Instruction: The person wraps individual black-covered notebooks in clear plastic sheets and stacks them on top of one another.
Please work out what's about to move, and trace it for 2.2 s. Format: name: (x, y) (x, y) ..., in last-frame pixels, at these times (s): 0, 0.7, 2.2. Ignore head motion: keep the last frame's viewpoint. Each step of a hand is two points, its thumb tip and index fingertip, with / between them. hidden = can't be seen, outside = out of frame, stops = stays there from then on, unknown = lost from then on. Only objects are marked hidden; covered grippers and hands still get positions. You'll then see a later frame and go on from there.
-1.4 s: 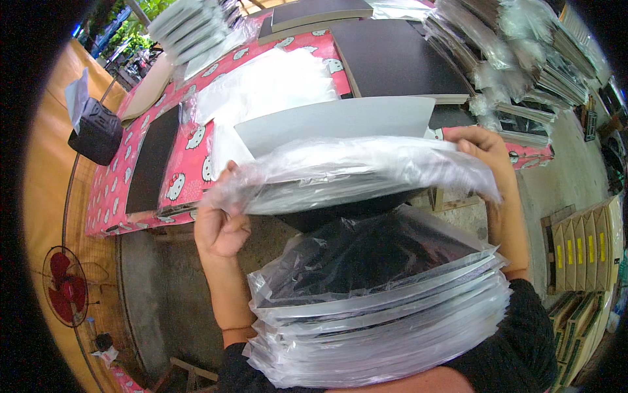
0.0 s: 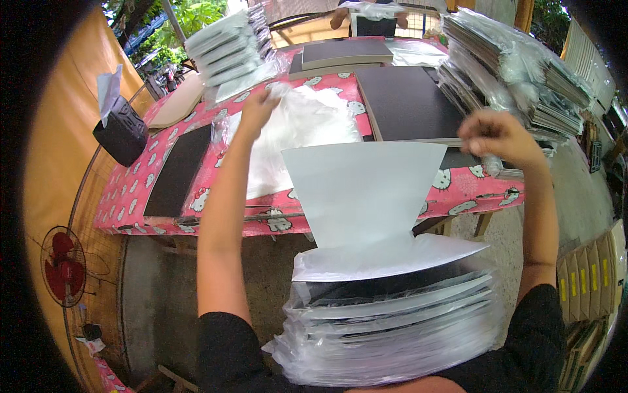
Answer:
clear plastic sleeve: (297, 128) (362, 152) (346, 190)
left hand: (279, 100)/(276, 93) (325, 69)/(333, 65) (270, 142)/(291, 137)
right hand: (471, 150)/(463, 134) (366, 221)/(349, 210) (417, 171)/(423, 169)

